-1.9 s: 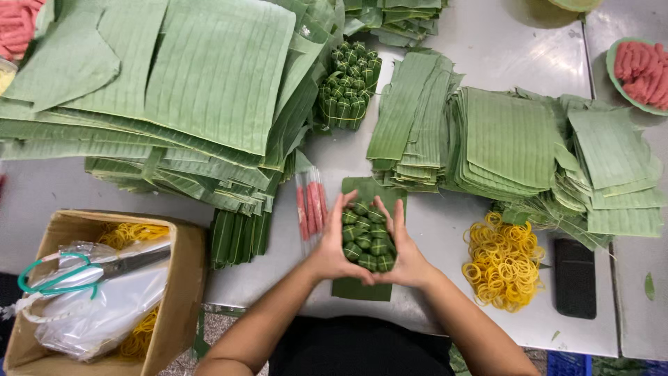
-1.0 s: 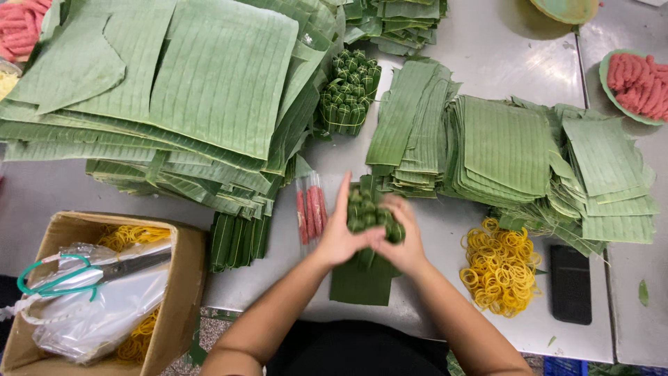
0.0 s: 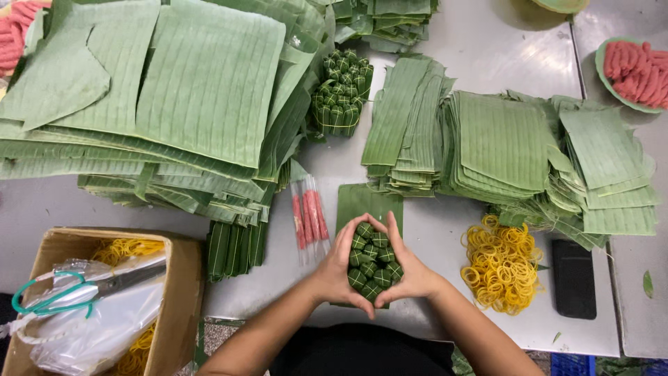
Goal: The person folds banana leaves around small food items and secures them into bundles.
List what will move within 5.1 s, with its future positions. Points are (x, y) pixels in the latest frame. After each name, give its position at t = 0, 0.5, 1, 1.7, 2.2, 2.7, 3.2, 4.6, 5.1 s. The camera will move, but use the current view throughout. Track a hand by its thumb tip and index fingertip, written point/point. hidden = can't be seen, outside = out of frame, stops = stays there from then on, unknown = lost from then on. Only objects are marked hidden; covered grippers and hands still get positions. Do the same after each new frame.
bundle of leaf-wrapped rolls: (374, 261) (376, 249) (370, 243) (370, 241) (362, 236) (372, 254) (371, 272) (251, 328) (258, 322)
left hand: (368, 318)/(351, 220) (375, 297)/(352, 210) (371, 283)/(355, 195) (374, 277)/(355, 208) (370, 273)/(344, 196) (386, 297)/(358, 224) (380, 297)/(359, 232) (280, 336)/(213, 328) (286, 332)/(212, 324)
right hand: (379, 303)/(393, 207) (380, 288)/(397, 211) (372, 282)/(401, 198) (363, 281)/(402, 203) (355, 272)/(383, 199) (376, 295)/(371, 225) (374, 295)/(356, 239) (499, 248)/(503, 242) (443, 231)/(435, 214)

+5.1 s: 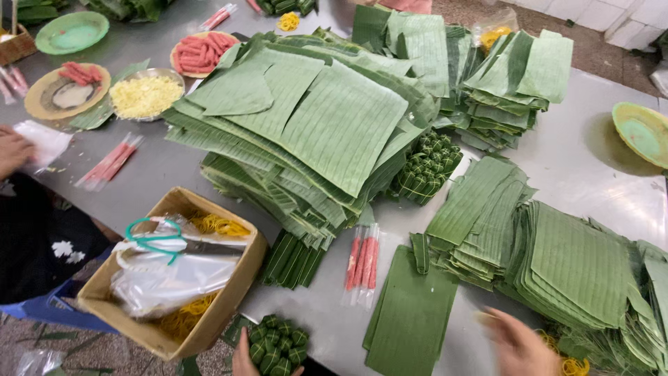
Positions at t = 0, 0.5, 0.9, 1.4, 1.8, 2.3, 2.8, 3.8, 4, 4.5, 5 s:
bundle of leaf-wrapped rolls: (278, 346) (272, 369) (279, 341) (270, 349) (267, 350) (340, 321) (419, 297) (418, 270) (424, 197) (412, 200) (412, 200)
bundle of leaf-wrapped rolls: (293, 261) (293, 261) (293, 261) (293, 261) (293, 261) (293, 261) (293, 261) (293, 261) (293, 261) (293, 261) (310, 250)
yellow rubber band: (484, 316) (376, 340) (282, 360) (270, 364) (285, 358) (351, 333) (415, 309) hidden hidden (406, 213) (406, 213)
left hand: (298, 369)/(241, 327) (291, 366)/(238, 323) (299, 367)/(243, 325) (297, 366)/(239, 330) (289, 365)/(237, 337) (361, 358)/(321, 288) (417, 331)/(407, 266) (392, 289)/(394, 273) (389, 286)/(393, 279) (333, 259)/(327, 241) (310, 252)/(287, 235)
right hand: (484, 328)/(480, 309) (245, 356)/(248, 351) (302, 366)/(300, 366) (254, 322)/(248, 321) (298, 327)/(292, 328) (384, 336)/(366, 315) (433, 315)/(429, 301) (404, 272)/(418, 244) (409, 208)/(426, 186) (413, 250)/(432, 224) (318, 259)/(334, 237)

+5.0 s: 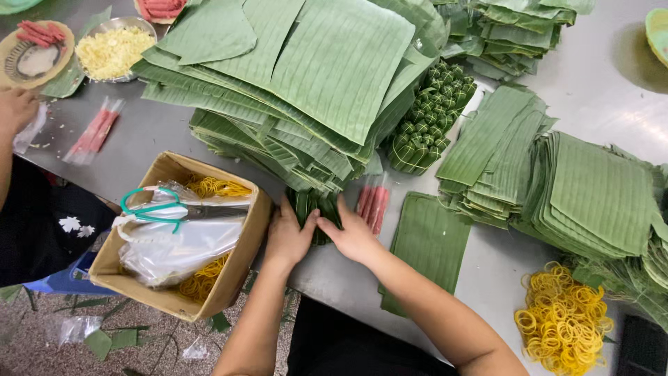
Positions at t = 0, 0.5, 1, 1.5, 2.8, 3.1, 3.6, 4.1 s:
bundle of leaf-wrapped rolls: (313, 212) (408, 267) (419, 274) (288, 321) (293, 305) (295, 299) stops
yellow rubber band: hidden hidden hidden hidden (578, 307) (357, 244) (329, 284) (302, 322)
left hand: (313, 215)/(287, 198) (412, 312)/(387, 219) (413, 303)/(418, 242) (314, 313)/(266, 294) (316, 315)/(276, 286) (318, 313)/(261, 282) (317, 314)/(260, 281) (314, 311)/(267, 288)
right hand: (322, 222)/(337, 196) (397, 301)/(441, 223) (403, 297)/(407, 252) (307, 339)/(259, 293) (570, 311)/(579, 309) (360, 257)/(359, 250) (282, 272)/(276, 266) (320, 328)/(322, 334)

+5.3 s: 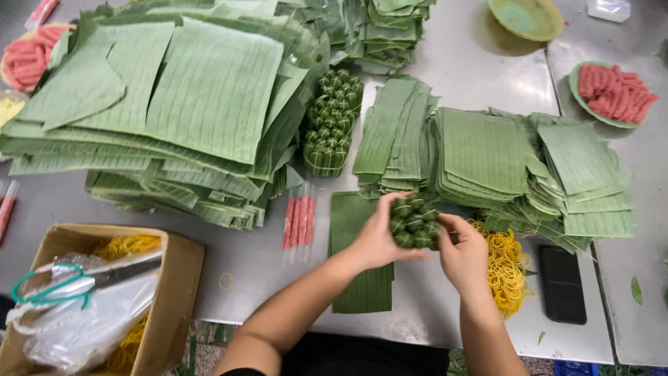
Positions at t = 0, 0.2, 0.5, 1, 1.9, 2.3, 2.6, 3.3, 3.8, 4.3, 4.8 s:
bundle of leaf-wrapped rolls: (414, 222) (432, 218) stops
narrow banana leaf strip: (381, 127) (381, 127) (381, 127) (383, 132) (406, 207) (427, 243) (378, 275) (375, 232) (370, 240) (373, 228) (373, 228)
pink meat stick in plastic wrap: (310, 220) (310, 220) (310, 220) (310, 220) (310, 220) (310, 220) (310, 220) (310, 220) (310, 220) (355, 244) (359, 257)
yellow rubber band: (414, 232) (430, 226) (429, 236) hidden hidden hidden hidden hidden hidden hidden hidden
left hand: (423, 258)/(399, 195) (440, 248)/(422, 194) (400, 269)/(395, 217) (235, 280)/(227, 281) (387, 188)/(419, 192) (392, 261)/(405, 264) (379, 245)/(391, 253) (314, 238)/(305, 231) (313, 231)/(308, 208) (357, 245)/(359, 239) (356, 254)/(359, 246)
right hand: (438, 228)/(435, 217) (450, 227)/(448, 218) (438, 196)/(440, 186) (369, 186)/(370, 157) (435, 266)/(419, 242) (426, 233)/(418, 220) (393, 296)/(383, 254) (392, 268)/(386, 254) (361, 272)/(356, 253) (374, 263)/(365, 250) (384, 262)/(370, 254)

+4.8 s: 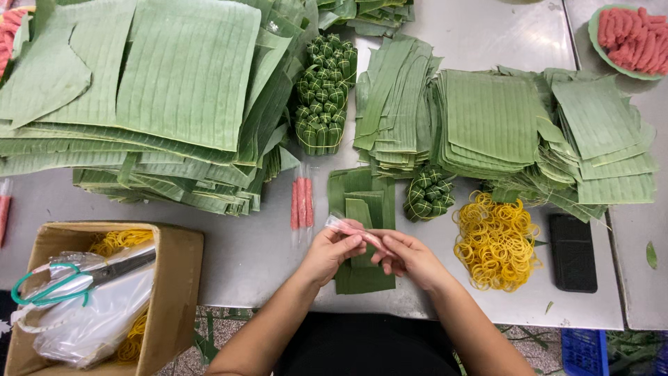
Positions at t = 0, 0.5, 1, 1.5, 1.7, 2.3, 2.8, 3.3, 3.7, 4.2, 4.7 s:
narrow banana leaf strip: (362, 215) (362, 215) (372, 241) (362, 231) (362, 233) (369, 257) (372, 247) hidden hidden hidden hidden
pink meat stick in plastic wrap: (361, 236) (364, 244) (375, 264) hidden hidden hidden hidden hidden hidden hidden hidden
dark green banana leaf wrapper: (363, 231) (363, 231) (363, 231) (363, 231) (363, 231) (370, 239) (371, 223) (373, 221) (371, 211) (366, 191) (387, 230)
left hand: (355, 236)/(358, 227) (342, 239)/(340, 245) (373, 281)/(370, 263) (364, 255)/(363, 248) (363, 249)/(363, 240) (365, 296)/(363, 285) (367, 245)/(369, 235) (368, 242)/(367, 232) (366, 222)/(365, 211) (362, 200)/(360, 178) (388, 226)/(393, 206)
right hand: (385, 243)/(370, 235) (387, 246)/(388, 259) (385, 283)/(384, 261) (378, 258)/(375, 244) (377, 247)/(373, 235) (375, 276)/(371, 253) (381, 254)/(383, 237) (379, 248)/(378, 235) (376, 229)/(373, 213) (377, 202)/(375, 178) (393, 221)/(397, 189)

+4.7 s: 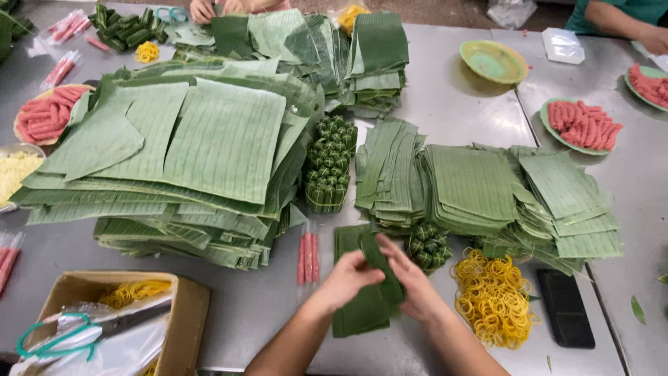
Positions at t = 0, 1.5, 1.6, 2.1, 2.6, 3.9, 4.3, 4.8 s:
dark green banana leaf wrapper: (381, 267) (385, 281) (387, 276) (403, 282) (413, 285) (390, 272) (381, 253) (367, 258)
yellow rubber band: hidden hidden hidden hidden (450, 274) (403, 283) (380, 265) (366, 280)
left hand: (381, 271)/(385, 253) (379, 271)/(403, 295) (376, 270)/(402, 298) (390, 326)/(404, 270) (405, 332)/(401, 270) (378, 301)/(398, 264) (382, 294)/(368, 236) (338, 243)/(360, 235)
right hand: (385, 269)/(387, 239) (384, 279)/(381, 266) (383, 281)/(379, 266) (409, 277)/(404, 276) (453, 275)/(443, 274) (412, 286)/(409, 282) (398, 304)/(393, 296) (383, 312)/(377, 301)

